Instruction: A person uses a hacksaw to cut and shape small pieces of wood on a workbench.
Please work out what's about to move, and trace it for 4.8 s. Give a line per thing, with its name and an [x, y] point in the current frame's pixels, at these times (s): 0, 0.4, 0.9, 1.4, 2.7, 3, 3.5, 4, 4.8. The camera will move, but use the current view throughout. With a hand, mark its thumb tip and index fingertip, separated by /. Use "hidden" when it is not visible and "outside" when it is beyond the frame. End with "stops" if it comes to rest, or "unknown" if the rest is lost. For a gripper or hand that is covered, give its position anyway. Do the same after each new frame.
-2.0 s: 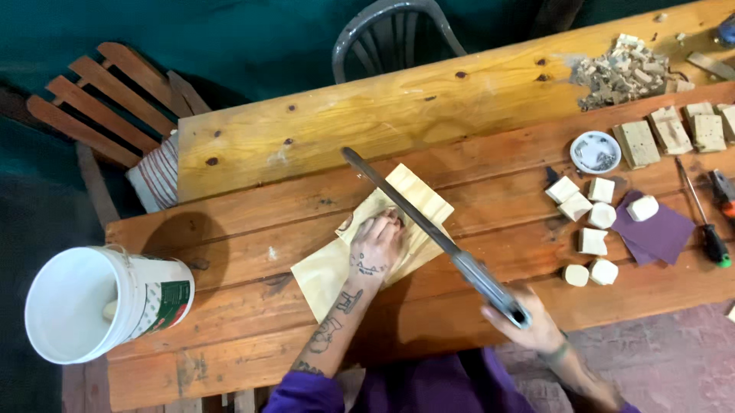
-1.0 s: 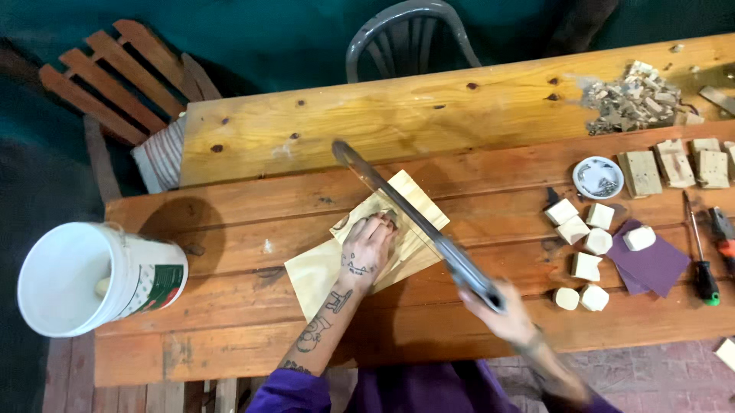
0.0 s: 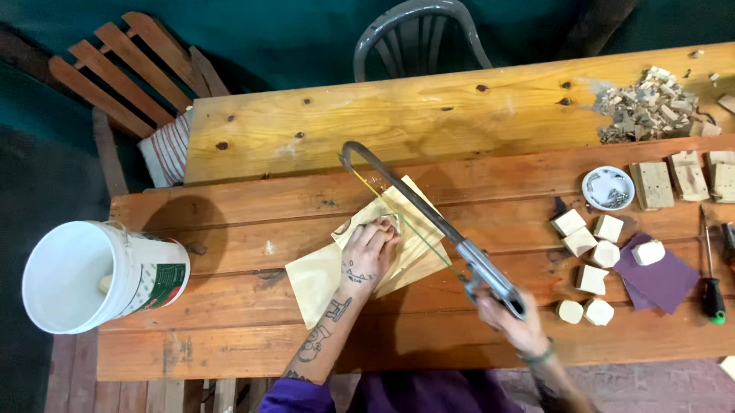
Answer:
hacksaw with grey handle: [442, 225] [485, 185] [438, 177] [437, 190] [402, 249] [395, 249] [374, 243] [375, 235] [411, 260]
small rounded wood piece: [389, 225] [378, 236] [363, 243] [356, 246] [365, 251] [365, 250] [366, 251] [366, 248] [358, 243]
short thick wooden board: [392, 226] [392, 226] [369, 241] [363, 242] [368, 249] stops
long wooden plank: [366, 264] [366, 264] [359, 264] [350, 264] [356, 266] stops
left hand: [398, 236]/[393, 234] [384, 259]/[378, 248] [297, 284]/[278, 269] [371, 258]/[351, 230] [370, 262]/[369, 261] [379, 265]/[370, 265] [375, 263]/[371, 263] [372, 258]/[367, 263] [361, 252]/[356, 263]
right hand: [480, 304]/[479, 304] [500, 275]/[504, 302] [420, 234]/[431, 234] [418, 260]/[425, 253] [426, 335]/[433, 340] [429, 332]/[431, 328] [414, 320]/[433, 334] [406, 310]/[425, 325] [441, 346]/[445, 345]

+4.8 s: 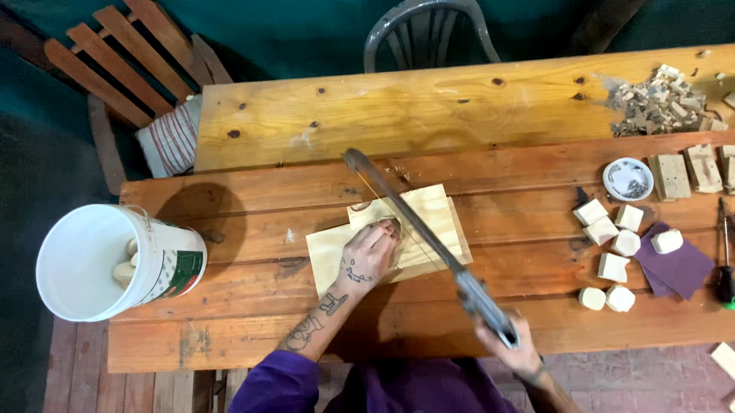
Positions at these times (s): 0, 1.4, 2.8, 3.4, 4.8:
hacksaw with grey handle: [438, 245] [413, 228] [388, 276] [479, 208] [454, 192]
left hand: [393, 235]/[387, 247] [390, 232]/[385, 238] [393, 235]/[382, 236] [388, 233]/[379, 233] [388, 245]/[386, 236]
right hand: [472, 330]/[474, 329] [454, 303]/[470, 318] [444, 332]/[460, 338] [497, 303]/[500, 300] [493, 283]/[483, 281]

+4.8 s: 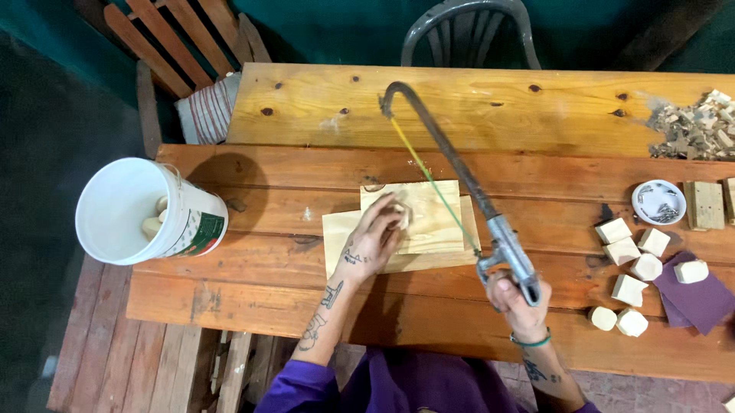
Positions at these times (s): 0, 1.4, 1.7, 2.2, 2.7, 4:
hacksaw with grey handle: [477, 190] [420, 209] [420, 201] [404, 187] [402, 188] [437, 210]
right hand: [504, 284]/[494, 281] [446, 281]/[451, 298] [445, 275]/[451, 291] [437, 258]/[443, 273] [440, 249]/[455, 269] [464, 295]/[488, 302]

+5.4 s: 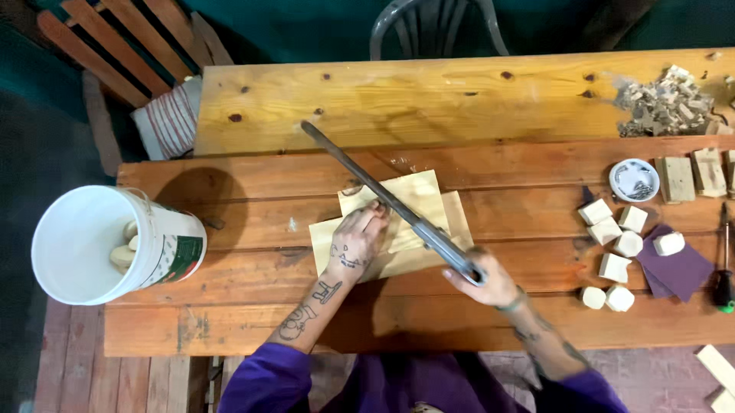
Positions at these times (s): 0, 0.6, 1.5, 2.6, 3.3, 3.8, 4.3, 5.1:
hacksaw with grey handle: [401, 208] [435, 220] [424, 217] [422, 213] [446, 236] [468, 235] [510, 216] [528, 214]
left hand: [387, 221]/[382, 225] [381, 222]/[382, 221] [389, 234]/[387, 215] [400, 230]/[391, 227] [394, 226]/[389, 225] [399, 231]/[379, 227] [354, 204]/[379, 200] [343, 192]/[331, 182]
right hand: [445, 272]/[469, 281] [469, 300]/[481, 307] [459, 305]/[480, 312] [454, 292]/[470, 296] [484, 296]/[505, 310] [494, 312]/[507, 334] [533, 313]/[540, 322] [534, 288]/[539, 292]

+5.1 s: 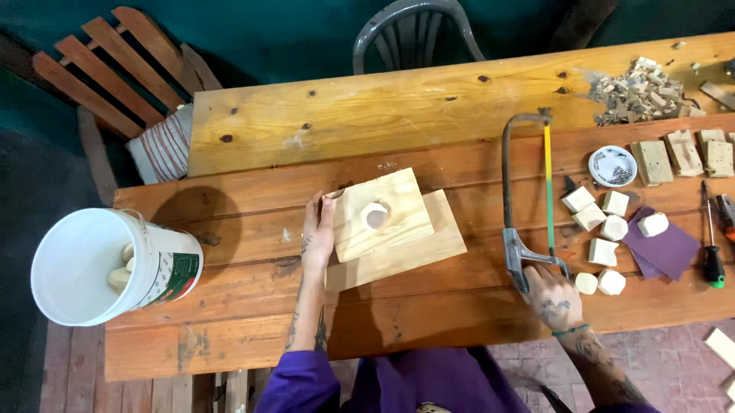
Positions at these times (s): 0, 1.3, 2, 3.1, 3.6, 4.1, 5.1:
small rounded wood piece: [374, 216] [367, 242] [425, 220] [424, 210] [435, 214] [433, 207] [393, 224]
short thick wooden board: [381, 215] [366, 238] [372, 235] [356, 236] [359, 243] [343, 239] [276, 217]
long wooden plank: [390, 241] [390, 241] [383, 243] [373, 242] [378, 243] [359, 240] [301, 220]
left hand: [330, 198]/[319, 191] [330, 248]/[316, 229] [329, 262]/[320, 238] [316, 267]/[305, 247] [309, 274]/[302, 262] [303, 259]/[293, 247] [228, 239]/[222, 233]
right hand: [524, 279]/[530, 282] [360, 258]/[361, 224] [428, 222]/[427, 209] [444, 205]/[421, 200] [431, 220]/[430, 201] [427, 207]/[430, 194] [385, 222]/[382, 213]

